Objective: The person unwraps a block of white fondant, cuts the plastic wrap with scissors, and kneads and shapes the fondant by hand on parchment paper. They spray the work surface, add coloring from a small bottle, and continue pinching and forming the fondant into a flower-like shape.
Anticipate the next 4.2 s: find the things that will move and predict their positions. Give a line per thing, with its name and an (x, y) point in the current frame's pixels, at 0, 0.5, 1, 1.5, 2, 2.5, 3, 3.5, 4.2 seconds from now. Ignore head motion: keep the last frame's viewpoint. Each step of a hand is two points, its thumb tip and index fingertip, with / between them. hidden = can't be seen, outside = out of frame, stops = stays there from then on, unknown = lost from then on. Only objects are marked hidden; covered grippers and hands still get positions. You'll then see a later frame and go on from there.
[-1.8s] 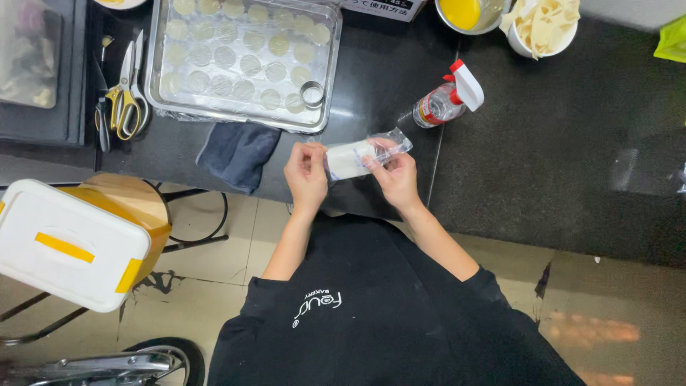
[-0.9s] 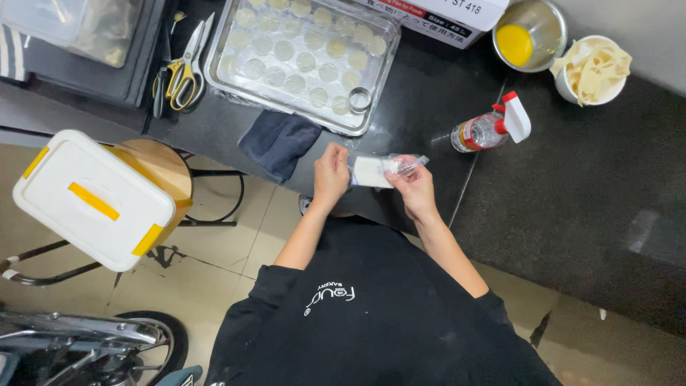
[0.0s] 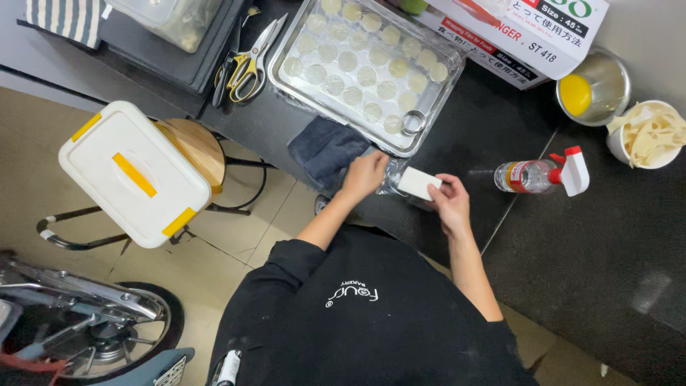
large white block: (419, 183) (441, 177) (443, 177) (443, 177) (443, 177) (453, 181) (440, 176) (435, 161) (446, 171)
clear plastic wrapper: (392, 178) (460, 186) stops
yellow-handled scissors: (250, 64) (250, 64) (255, 54) (244, 35) (427, 166) (491, 229) (449, 233) stops
left hand: (386, 156)/(384, 157) (261, 92)/(237, 67) (269, 76)/(239, 66) (262, 55)/(253, 48) (428, 188)/(421, 172) (444, 206)/(451, 168) (435, 194)/(432, 163) (433, 168)/(431, 151) (439, 176)/(435, 164)
right hand: (431, 185)/(437, 176) (454, 179)/(464, 165) (460, 187)/(471, 177) (446, 185)/(456, 173) (418, 194)/(429, 177) (477, 232)/(477, 232) (457, 236)/(436, 245) (444, 240)/(448, 238) (440, 242)/(441, 237)

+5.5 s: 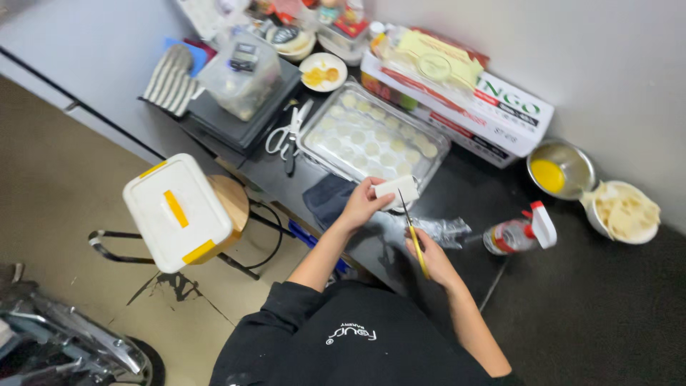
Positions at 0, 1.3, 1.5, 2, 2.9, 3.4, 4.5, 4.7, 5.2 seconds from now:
large white block: (396, 192) (371, 189) (385, 193) (426, 207) (443, 220) (443, 225) (463, 271) (441, 263) (453, 282)
yellow-handled scissors: (413, 233) (391, 227) (403, 229) (444, 242) (454, 255) (454, 257) (479, 297) (513, 311) (549, 295)
left hand: (391, 196)/(387, 185) (376, 197)/(366, 181) (389, 202)/(379, 185) (429, 217)/(425, 199) (444, 230)/(441, 212) (444, 233)/(440, 217) (467, 274)/(465, 264) (448, 269)/(448, 255) (451, 290)/(461, 274)
right hand: (405, 242)/(405, 231) (389, 241)/(389, 227) (398, 245)/(399, 230) (427, 262)/(428, 249) (434, 273)/(433, 270) (435, 274)/(431, 272) (457, 307)/(452, 329) (485, 325)/(492, 345) (464, 300)/(476, 284)

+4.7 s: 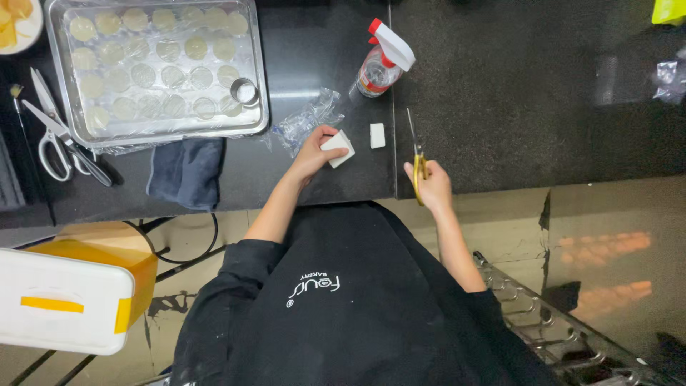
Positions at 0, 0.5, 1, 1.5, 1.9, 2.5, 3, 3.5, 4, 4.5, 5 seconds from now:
large white block: (338, 148) (357, 162) (350, 117) (330, 119) (332, 121) (323, 116) (320, 163) (313, 136) (319, 137) (406, 164) (489, 189)
clear plastic wrapper: (307, 121) (307, 121) (317, 114) (324, 103) (333, 112) (313, 149) (311, 141) (302, 124) (310, 108) (416, 157) (506, 191)
yellow-handled scissors: (417, 157) (439, 138) stops
left hand: (346, 151)/(339, 135) (359, 172)/(360, 149) (318, 114)/(308, 111) (312, 114)/(310, 113) (323, 125)/(319, 124) (324, 121)/(334, 99) (310, 92)/(324, 101) (290, 108)/(280, 85) (318, 127)/(320, 114) (398, 154)/(402, 140) (464, 182)/(473, 172)
right hand: (408, 169)/(422, 179) (374, 175)/(376, 149) (352, 126)/(359, 120) (338, 120)/(337, 118) (331, 129)/(335, 120) (333, 125)/(332, 102) (320, 174)/(313, 145) (315, 139)/(311, 100) (330, 129)/(338, 124) (412, 150)/(411, 139) (492, 208)/(495, 178)

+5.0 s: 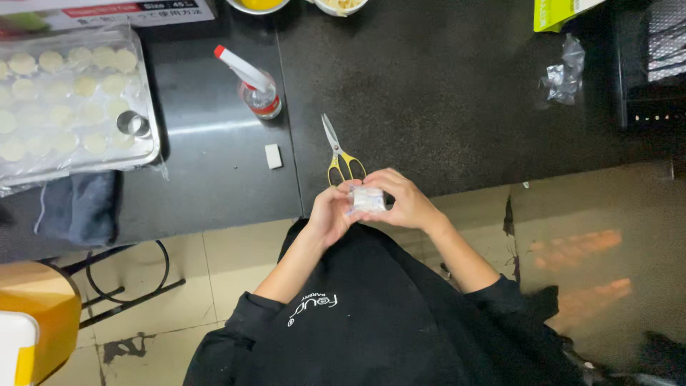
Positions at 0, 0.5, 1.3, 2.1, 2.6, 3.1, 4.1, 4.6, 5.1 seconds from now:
large white block: (368, 199) (402, 156) (485, 88) hidden hidden hidden hidden hidden hidden
clear plastic wrapper: (366, 199) (402, 156) (487, 88) hidden hidden hidden hidden hidden hidden
green and white pouch: (560, 14) (560, 14) outside (563, 9) stops
black smartphone: hidden hidden outside outside outside outside outside outside (602, 82)
left hand: (345, 195)/(357, 184) (403, 167)/(396, 154) (487, 57)/(483, 75) outside outside outside outside outside (535, 33)/(546, 0)
right hand: (368, 218)/(366, 188) (413, 141)/(416, 141) outside outside outside outside outside outside (629, 60)/(574, 69)

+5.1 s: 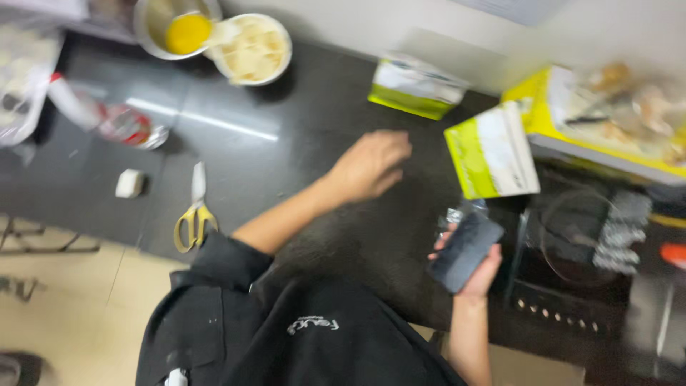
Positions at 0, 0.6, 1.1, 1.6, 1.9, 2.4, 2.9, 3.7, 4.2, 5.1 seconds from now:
small white block piece: (130, 183) (130, 183) (130, 183) (130, 183) (130, 183) (75, 211) (97, 236) outside outside outside
yellow-handled scissors: (197, 210) (197, 210) (197, 210) (197, 210) (197, 210) (197, 210) (181, 196) (98, 153) stops
clear spray bottle with red and white trigger: (116, 120) (116, 120) (116, 120) (116, 120) (120, 113) (53, 54) stops
black smartphone: (465, 252) (222, 154) hidden hidden hidden hidden hidden hidden hidden hidden
left hand: (394, 177)/(405, 151) (151, 258)/(153, 248) outside (94, 196)/(91, 162) (124, 194)/(124, 165) (72, 216)/(67, 205) (78, 243)/(89, 223) outside outside outside
right hand: (498, 242)/(453, 226) (223, 137)/(216, 150) unknown

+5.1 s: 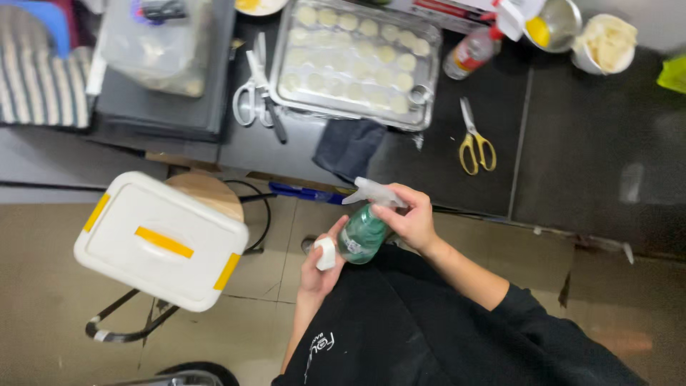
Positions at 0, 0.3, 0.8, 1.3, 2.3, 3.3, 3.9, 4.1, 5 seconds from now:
small white block piece: (325, 253) (425, 244) (461, 212) (445, 216) (440, 219) (491, 211) (453, 247) (455, 227) (483, 221)
clear spray bottle with red and white trigger: (478, 45) (478, 45) (478, 45) (478, 45) (478, 45) (478, 45) (477, 46) (501, 99) (556, 144)
green spray bottle: (366, 225) (473, 252) (516, 263) (519, 236) (441, 147) stops
left hand: (317, 249)/(332, 243) (422, 232)/(434, 233) (448, 199)/(460, 196) (437, 201)/(448, 203) (441, 201)/(438, 208) (474, 196)/(484, 196) (436, 225)/(443, 239) (440, 215)/(447, 217) (477, 195)/(477, 212)
right hand: (375, 215)/(373, 200) (477, 244)/(473, 212) (507, 250)/(506, 239) (514, 224)/(512, 209) (471, 158)/(481, 137) (530, 141)/(530, 126) (512, 38)/(525, 12) (530, 89)/(541, 69) (580, 136)/(597, 119)

